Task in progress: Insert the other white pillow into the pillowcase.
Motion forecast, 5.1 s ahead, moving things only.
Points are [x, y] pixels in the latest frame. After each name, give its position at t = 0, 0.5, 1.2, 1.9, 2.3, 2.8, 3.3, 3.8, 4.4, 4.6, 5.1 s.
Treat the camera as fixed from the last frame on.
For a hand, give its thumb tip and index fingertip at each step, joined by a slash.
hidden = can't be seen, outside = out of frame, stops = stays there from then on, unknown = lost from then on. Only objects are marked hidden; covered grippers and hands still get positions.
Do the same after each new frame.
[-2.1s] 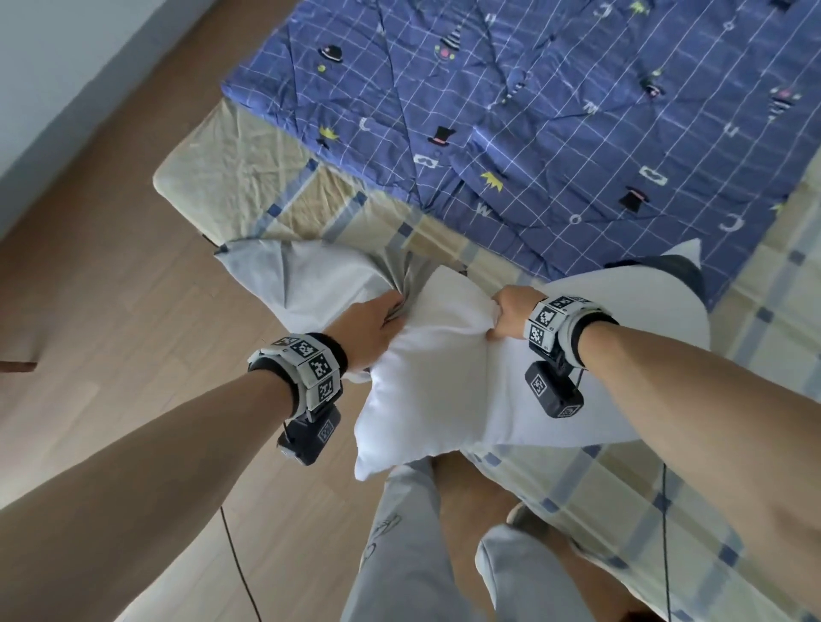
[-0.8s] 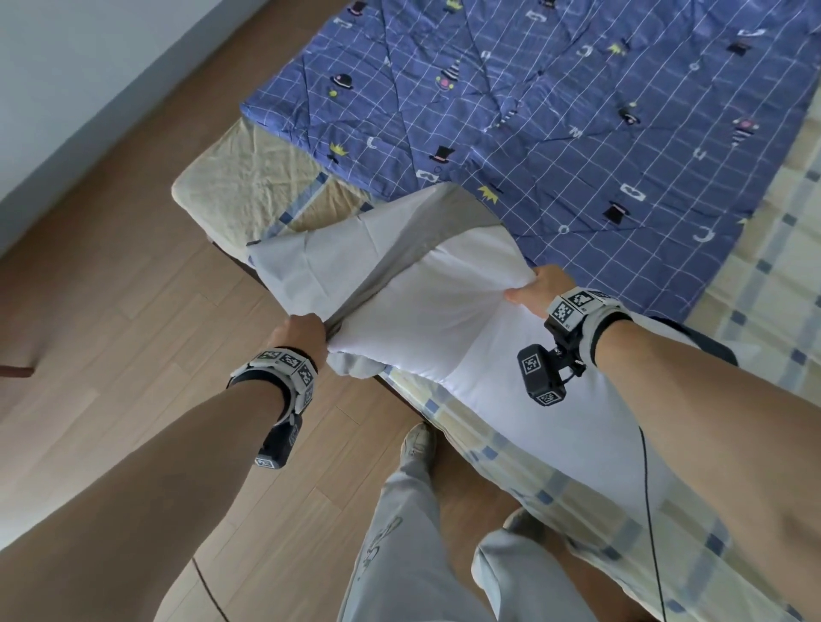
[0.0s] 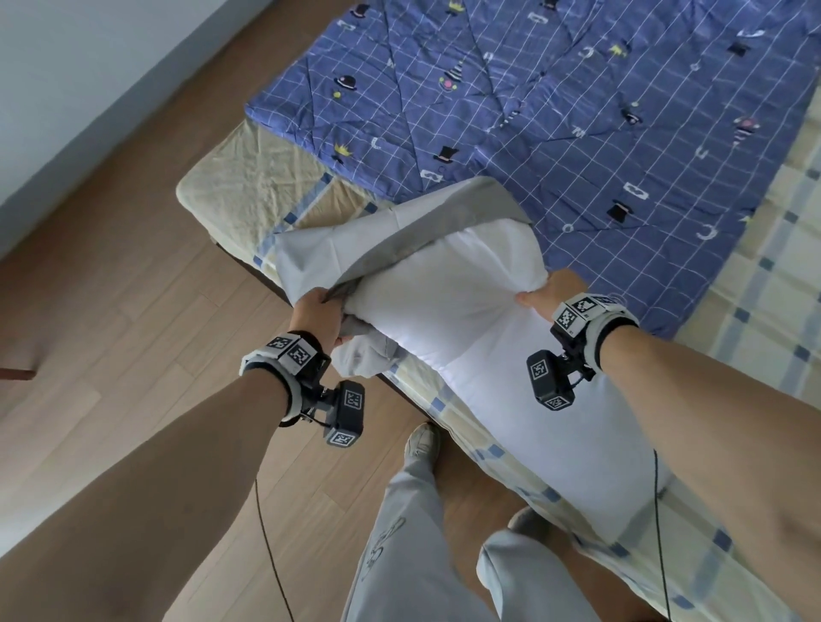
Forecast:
white pillow: [513, 365] [538, 347] [551, 340] [571, 301] [602, 345] [611, 420] [752, 484] [803, 526] [728, 467] [711, 473] [739, 559]
grey pillowcase: [378, 244] [393, 235] [435, 219] [529, 75] [577, 156] [546, 262] [582, 325] [609, 325] [589, 327] [574, 322] [635, 342]
left hand: [336, 295]/[342, 296] [388, 334]/[364, 327] [378, 317]/[373, 326] [461, 102]/[460, 101] [476, 236]/[469, 230] [538, 377]/[526, 374] [612, 454]/[587, 445] [677, 388]/[662, 392] [655, 386]/[643, 386] [651, 372]/[648, 369] [737, 427]/[720, 434]
right hand: [514, 298]/[533, 298] [540, 284]/[558, 289] [562, 277]/[573, 279] [607, 226]/[622, 236] [643, 271]/[657, 277] [631, 362]/[646, 363] [730, 438]/[756, 429] [727, 429]/[732, 416] [696, 424]/[712, 390] [679, 438]/[698, 411] [728, 437]/[724, 440]

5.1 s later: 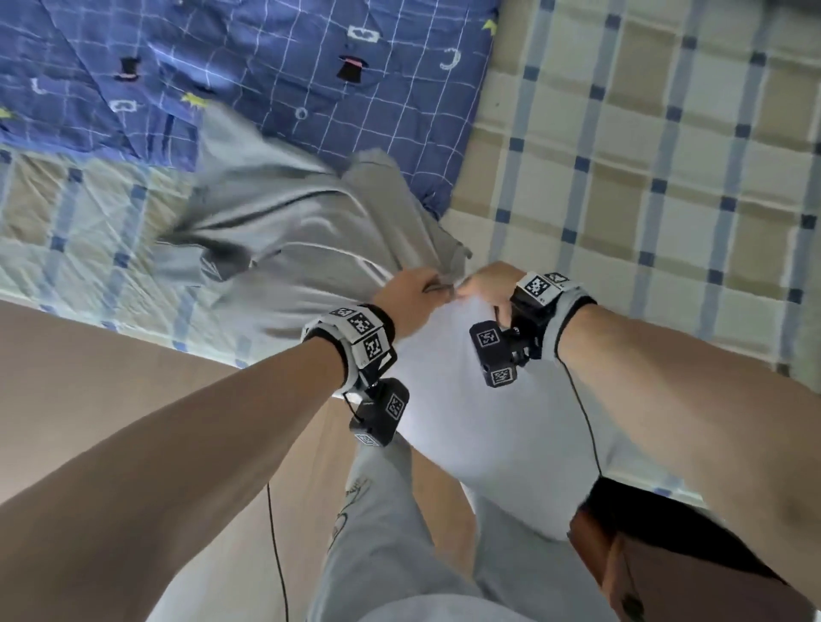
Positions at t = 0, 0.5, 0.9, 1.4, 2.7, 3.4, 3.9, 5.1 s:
white pillow: [494, 410] [468, 378] [441, 382] [431, 396] [489, 360] [495, 364] [540, 391] [505, 358]
grey pillowcase: [308, 237] [340, 211] [325, 216] [314, 229] [534, 129] [592, 192] [603, 200] [566, 189]
left hand: [447, 287]/[439, 300] [400, 296]/[399, 297] [322, 339]/[303, 329] [339, 353]/[346, 360] [594, 282]/[592, 311] [541, 373]/[573, 369] [591, 297]/[586, 296] [491, 253]/[482, 225]
right hand: [466, 296]/[475, 298] [454, 272]/[467, 254] [410, 278]/[406, 242] [366, 298]/[365, 292] [617, 297]/[619, 321] [621, 319]/[625, 322] [628, 345]/[624, 348] [538, 319]/[549, 319]

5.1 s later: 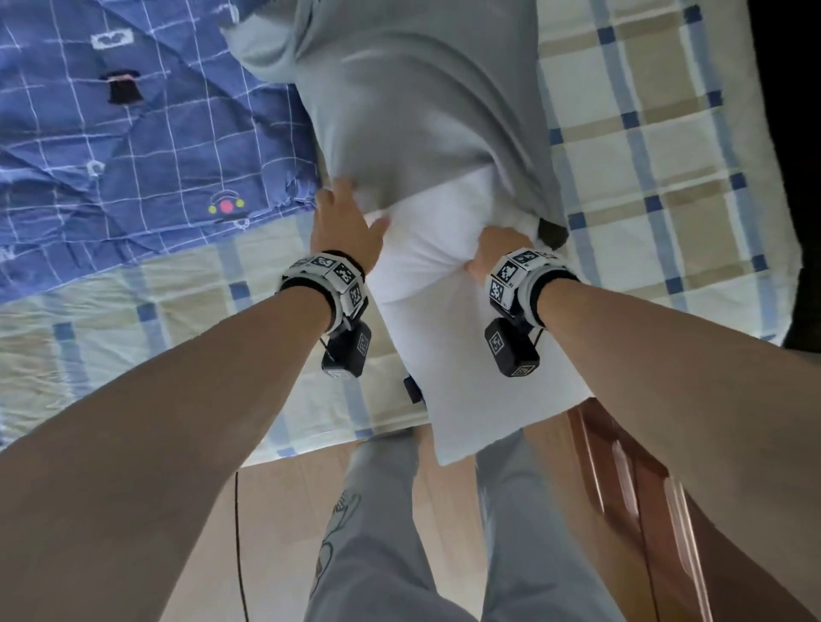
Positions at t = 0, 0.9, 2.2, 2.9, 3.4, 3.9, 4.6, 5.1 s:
white pillow: [462, 321] [453, 393] [485, 308] [431, 306] [426, 300] [444, 310] [455, 317] [426, 324]
grey pillowcase: [423, 103] [362, 165] [400, 97] [418, 115] [411, 161] [370, 180] [409, 199] [412, 209]
left hand: [384, 219]/[358, 192] [382, 364]/[379, 368] [478, 220]/[477, 212] [384, 263]/[364, 243] [335, 286]/[331, 293] [348, 369]/[353, 372] [494, 358]/[471, 358] [512, 280]/[519, 279]
right hand: [473, 262]/[485, 255] [456, 262]/[469, 279] [587, 256]/[581, 260] [463, 321]/[498, 336] [442, 311]/[444, 315] [453, 299]/[443, 310] [515, 268]/[526, 239] [543, 267]/[543, 270]

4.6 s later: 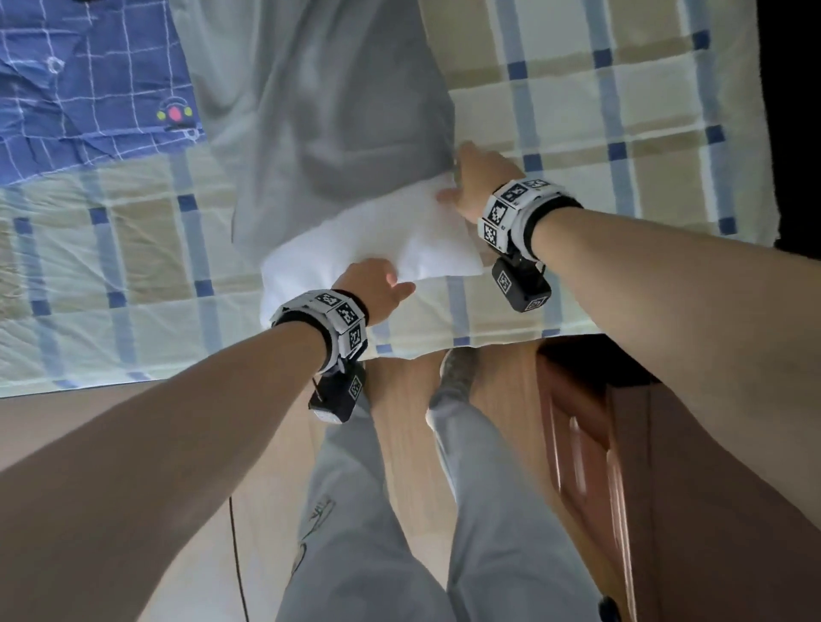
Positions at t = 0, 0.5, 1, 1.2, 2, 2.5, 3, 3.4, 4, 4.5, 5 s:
white pillow: [378, 237] [344, 238] [286, 244] [327, 252] [301, 127] hidden hidden hidden hidden hidden hidden
grey pillowcase: [333, 103] [337, 115] [336, 111] [319, 126] outside hidden hidden hidden hidden outside outside
left hand: [412, 283]/[394, 284] [436, 201]/[445, 203] [392, 246]/[407, 236] [323, 287]/[339, 287] [201, 115]/[212, 126] unknown
right hand: [444, 191]/[463, 164] [477, 196]/[479, 201] [465, 249]/[479, 257] [407, 264]/[435, 279] [348, 96]/[366, 130] unknown

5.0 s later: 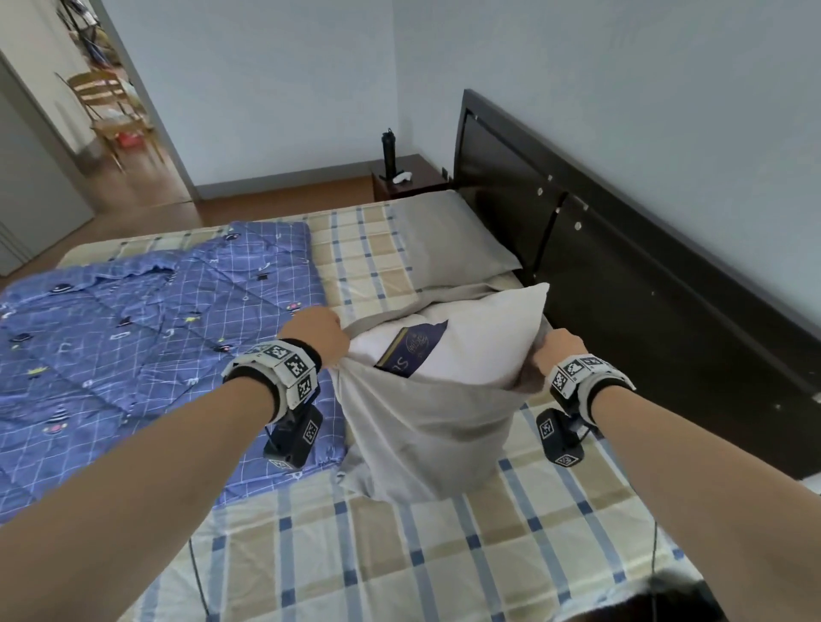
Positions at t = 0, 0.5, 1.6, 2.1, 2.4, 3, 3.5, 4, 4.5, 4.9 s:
white pillow: [455, 340] [483, 343] [447, 398] [403, 405] [438, 395] [405, 406] [424, 366] [398, 352] [445, 300] [550, 234]
grey pillowcase: [430, 423] [450, 443] [443, 452] [412, 461] [405, 459] [389, 448] [411, 434] [404, 415] [453, 375] [541, 304]
left hand: [329, 336]/[332, 346] [471, 386]/[480, 324] [427, 371]/[413, 345] [347, 382]/[333, 387] [321, 370]/[328, 374] [331, 335]/[337, 342] [348, 358]/[343, 347] [329, 342]/[319, 338] [352, 289]/[336, 295] [442, 215]/[457, 210]
right hand: [540, 356]/[544, 365] [532, 336]/[525, 341] [530, 363]/[531, 362] [456, 384]/[476, 348] [376, 427]/[369, 381] [393, 397]/[389, 371] [508, 339]/[513, 332] [499, 299]/[497, 300] [565, 241]/[561, 247] [613, 199]/[605, 206]

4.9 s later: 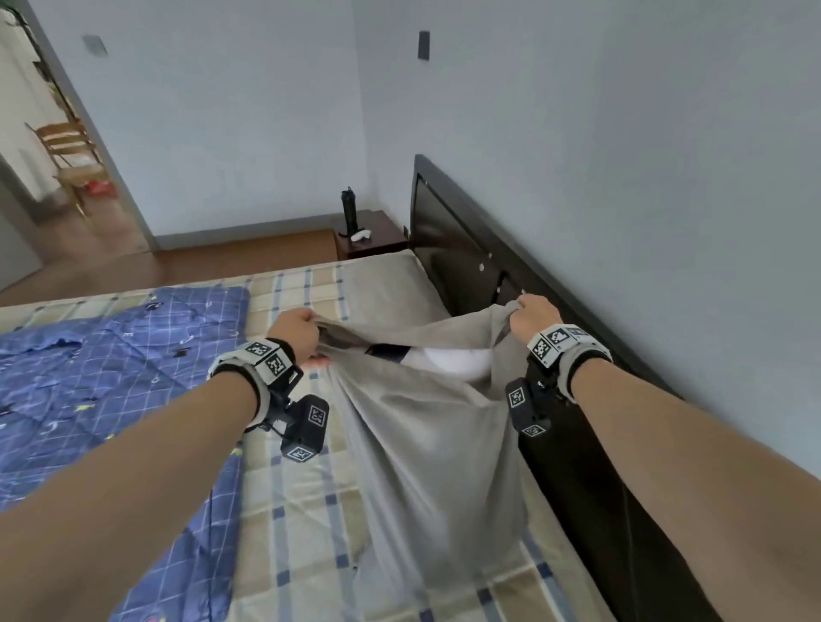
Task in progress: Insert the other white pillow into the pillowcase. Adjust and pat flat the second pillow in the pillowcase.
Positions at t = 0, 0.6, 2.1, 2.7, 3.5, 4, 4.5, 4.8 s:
white pillow: [443, 362] [408, 307] hidden hidden hidden hidden hidden hidden
grey pillowcase: [430, 455] [432, 338] [457, 393] [447, 337] [454, 500] [452, 500] [450, 504] [447, 496]
left hand: [308, 335]/[326, 331] [325, 273]/[332, 266] [322, 256]/[338, 248] [328, 343]/[338, 341] outside [417, 578]/[405, 564] outside/[407, 607] [391, 548]/[391, 557]
right hand: [522, 315]/[514, 322] [568, 271]/[560, 274] [565, 250]/[543, 249] [574, 313]/[571, 316] unknown

